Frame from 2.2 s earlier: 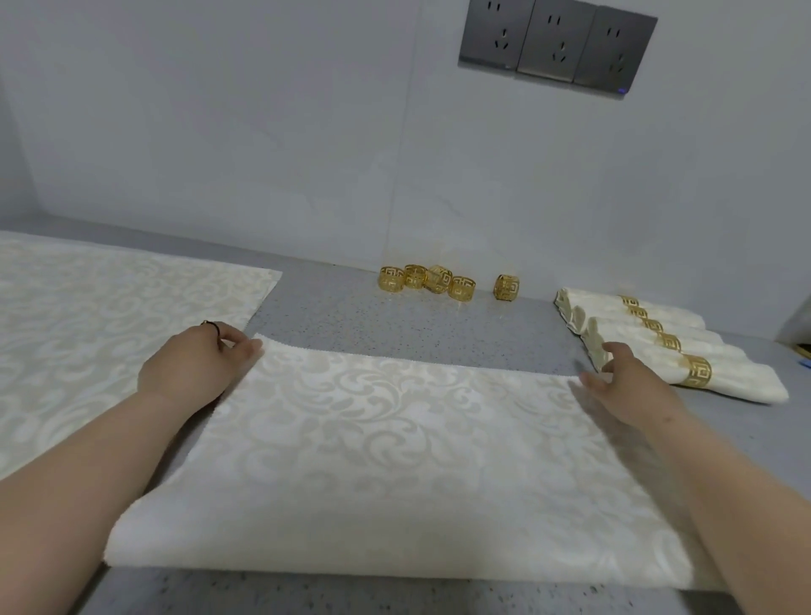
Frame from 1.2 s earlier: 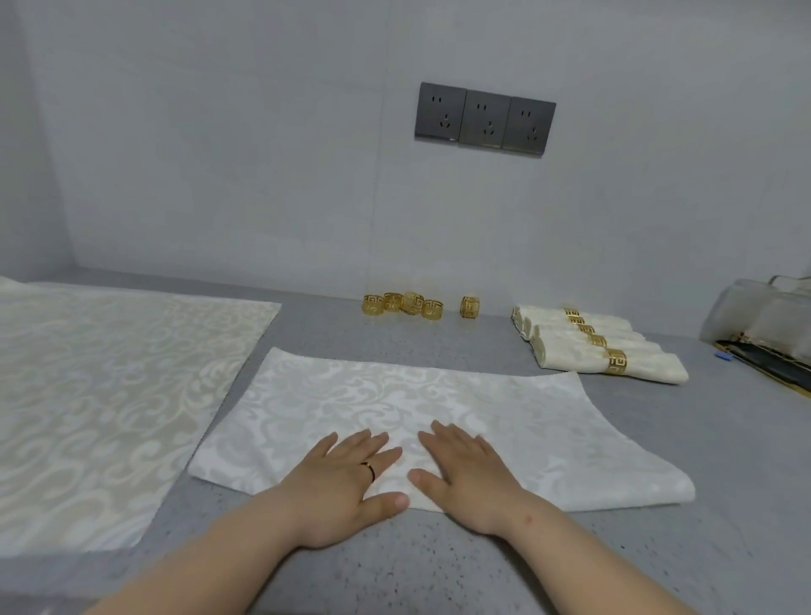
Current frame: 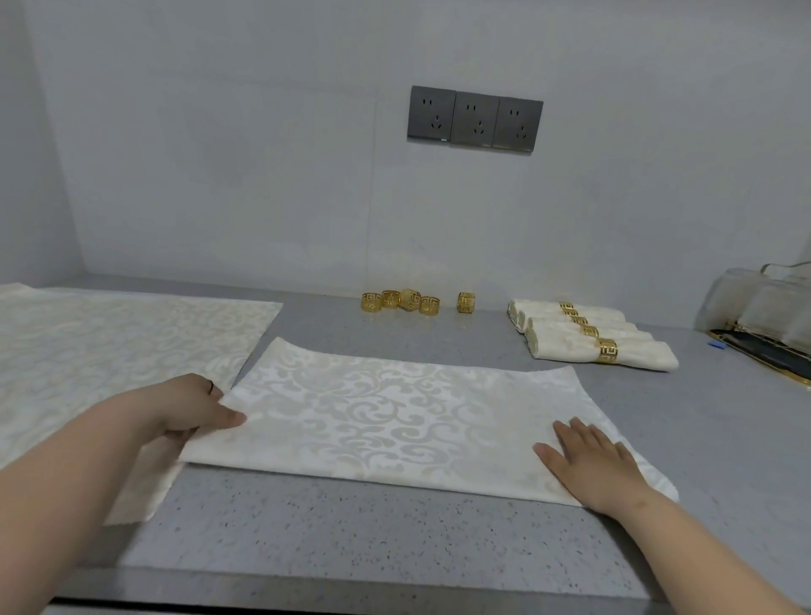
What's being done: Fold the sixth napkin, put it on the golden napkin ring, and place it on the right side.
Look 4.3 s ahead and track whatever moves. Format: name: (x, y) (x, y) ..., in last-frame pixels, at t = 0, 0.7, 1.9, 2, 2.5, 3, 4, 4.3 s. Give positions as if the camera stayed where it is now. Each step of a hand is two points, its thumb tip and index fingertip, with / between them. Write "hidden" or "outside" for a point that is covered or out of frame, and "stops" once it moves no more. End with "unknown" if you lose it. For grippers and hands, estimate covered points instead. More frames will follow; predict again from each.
cream patterned napkin: (418, 418) (360, 427) (446, 461) (446, 461) (449, 458) (445, 451) stops
left hand: (243, 423)/(220, 420) (193, 327)/(159, 325) (402, 502)/(406, 429) (403, 502)/(408, 431) (426, 526)/(446, 451) (457, 525)/(472, 463) (456, 482)/(454, 540) (451, 485)/(451, 536)
right hand: (536, 439)/(550, 413) (351, 487)/(323, 451) (503, 437)/(494, 418) (492, 417)/(496, 413) (517, 410)/(508, 411) (512, 392)/(507, 400) (521, 412)/(508, 396) (518, 405)/(504, 393)

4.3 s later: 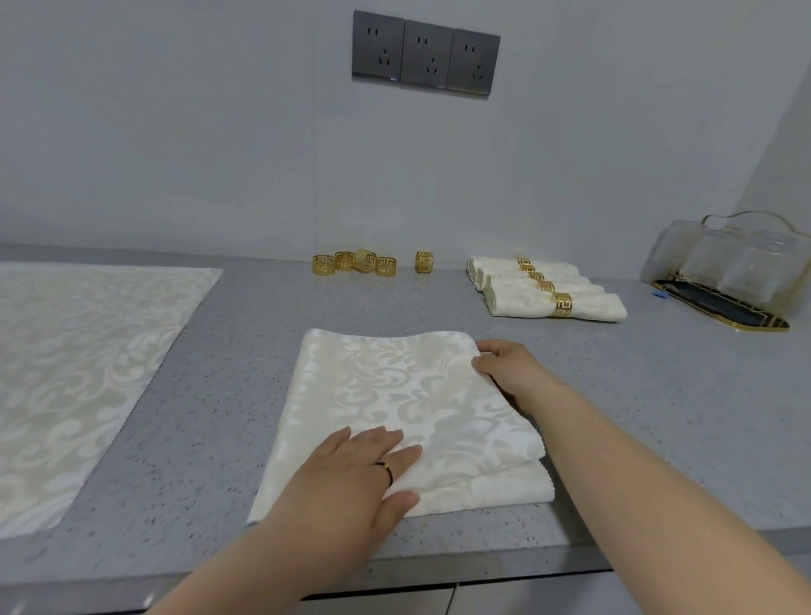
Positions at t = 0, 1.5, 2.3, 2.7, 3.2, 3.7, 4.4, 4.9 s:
cream patterned napkin: (402, 412) (393, 422) (393, 422) (396, 420) (404, 412) (389, 412) (355, 436) (378, 422)
left hand: (407, 454)/(409, 502) (362, 418)/(339, 380) (434, 529)/(438, 465) (386, 526)/(427, 458) (375, 492)/(377, 500) (373, 516)/(354, 536) (285, 523)/(319, 461) (273, 507)/(282, 478)
right hand: (476, 365)/(462, 354) (428, 447)/(448, 400) (434, 437)/(444, 392) (453, 514)/(442, 492) (439, 513)/(429, 522) (375, 513)/(375, 504) (490, 515)/(472, 485) (489, 484)/(478, 474)

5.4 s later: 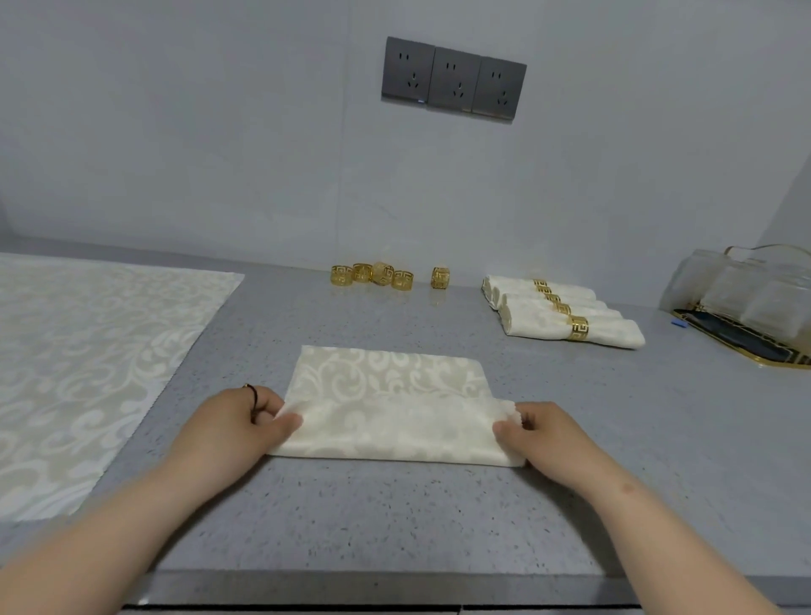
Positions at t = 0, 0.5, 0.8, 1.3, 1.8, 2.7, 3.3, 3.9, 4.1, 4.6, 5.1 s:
cream patterned napkin: (395, 408) (387, 403) (389, 402) (388, 387) (383, 383) (377, 377) (383, 400) (383, 392) (384, 391) (344, 393) (343, 395)
left hand: (299, 407)/(286, 421) (310, 419)/(296, 393) (316, 398)/(307, 433) (299, 404)/(316, 407) (302, 366)/(297, 341) (310, 380)/(323, 373) (311, 376)/(315, 364) (329, 379)/(327, 395) (318, 393)/(331, 377) (448, 401)/(446, 376) (453, 392)/(448, 376)
right hand: (493, 417)/(516, 439) (471, 403)/(482, 384) (468, 421)/(464, 433) (481, 414)/(469, 423) (460, 381)/(466, 361) (463, 393)/(447, 385) (459, 374)/(455, 368) (439, 413)/(432, 388) (448, 396)/(440, 385) (438, 395)/(432, 394) (443, 395)/(439, 391)

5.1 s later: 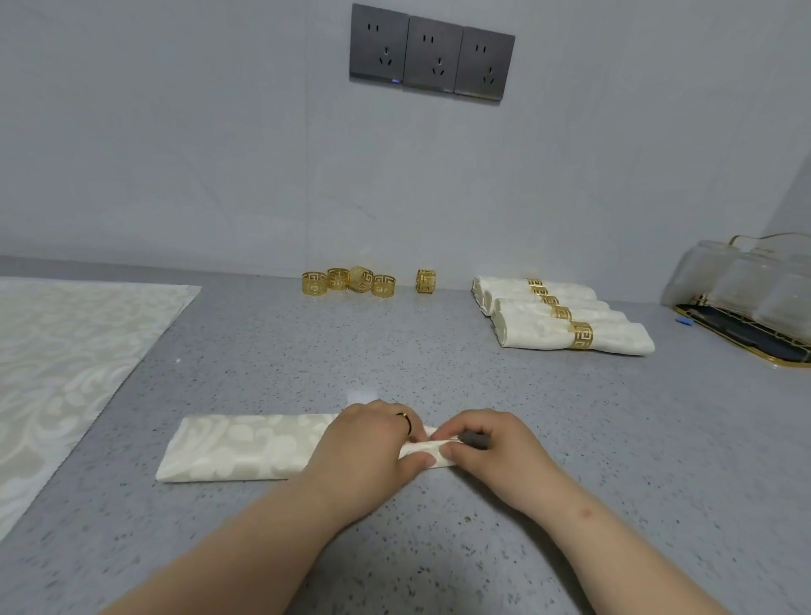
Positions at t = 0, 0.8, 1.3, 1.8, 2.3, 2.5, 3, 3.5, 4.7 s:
cream patterned napkin: (308, 446) (246, 403) (234, 398) (234, 396) (241, 396) (253, 405) (266, 404) (266, 404) (307, 391)
golden napkin ring: (383, 285) (383, 285) (378, 282) (385, 293) (400, 343) (400, 359) (382, 358) (383, 369) (371, 373)
left hand: (444, 438)/(438, 414) (375, 369)/(374, 358) (351, 363)/(354, 368) (345, 361)/(355, 365) (355, 351)/(359, 344) (370, 363)/(378, 355) (384, 373)/(389, 368) (381, 384)/(378, 380) (390, 389)/(382, 349)
right hand: (433, 439)/(427, 442) (440, 364)/(437, 353) (393, 296)/(386, 271) (395, 288)/(392, 287) (408, 351)/(406, 350) (408, 368)/(406, 367) (387, 375)/(392, 373) (395, 367)/(385, 361) (422, 365)/(416, 364)

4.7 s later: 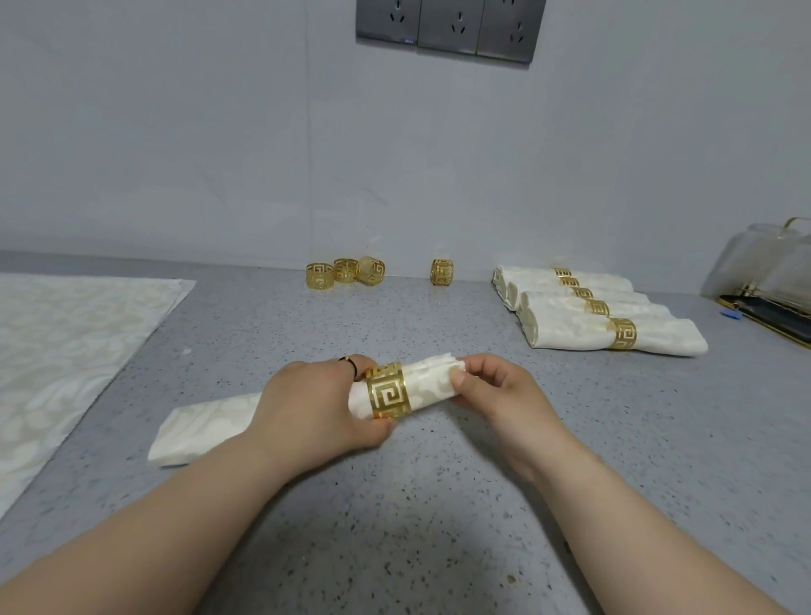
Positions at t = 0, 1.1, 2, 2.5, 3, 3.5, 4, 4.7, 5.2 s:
cream patterned napkin: (310, 408) (383, 396) (411, 409) (414, 409) (425, 419) (563, 401) (647, 375) (616, 345) (618, 348)
golden napkin ring: (388, 391) (383, 397) (420, 413) (429, 411) (428, 421) (573, 399) (668, 375) (634, 346) (634, 349)
left hand: (410, 406)/(398, 357) (403, 435)/(399, 363) (378, 454)/(383, 401) (374, 421)/(393, 378) (390, 474)/(392, 394) (472, 444)/(440, 348) (534, 455)/(493, 392) stops
right hand: (447, 375)/(439, 375) (483, 372)/(482, 359) (403, 431)/(402, 373) (413, 430)/(408, 376) (417, 431)/(403, 369) (557, 405)/(549, 369) (663, 368)/(649, 338) (643, 341)/(624, 313) (645, 350)/(636, 307)

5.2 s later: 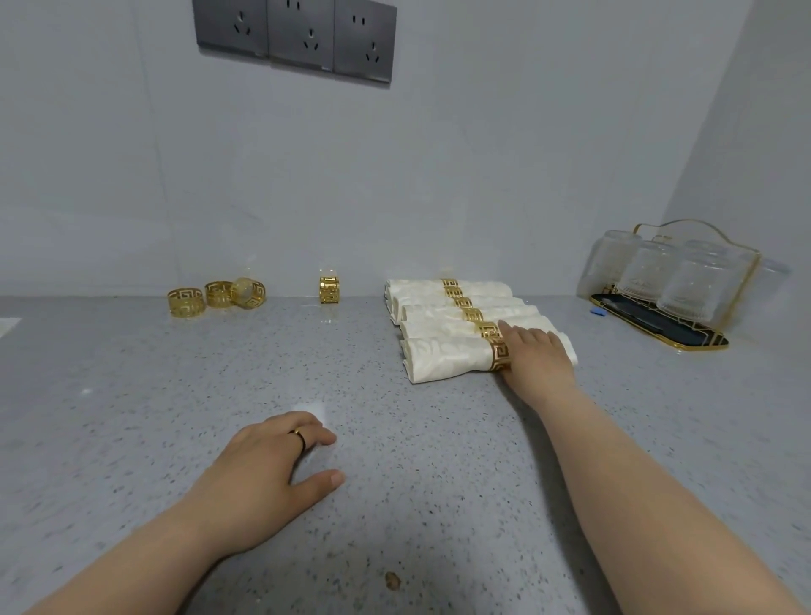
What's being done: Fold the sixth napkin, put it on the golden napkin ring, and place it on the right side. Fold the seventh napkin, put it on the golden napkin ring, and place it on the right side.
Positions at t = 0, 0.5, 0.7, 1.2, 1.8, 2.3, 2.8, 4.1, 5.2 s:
cream patterned napkin: (6, 325) (6, 325) (6, 325) (6, 325) outside outside outside (205, 530) (166, 565)
left hand: (325, 488)/(349, 419) (338, 442)/(335, 425) (311, 448)/(323, 453) outside outside outside outside (89, 558)/(106, 459) unknown
right hand: (507, 354)/(499, 313) (360, 432)/(363, 407) (340, 449)/(345, 422) (335, 449)/(344, 421) (331, 456)/(342, 423) (332, 455)/(343, 423) (280, 485)/(276, 430) outside/(323, 527) outside

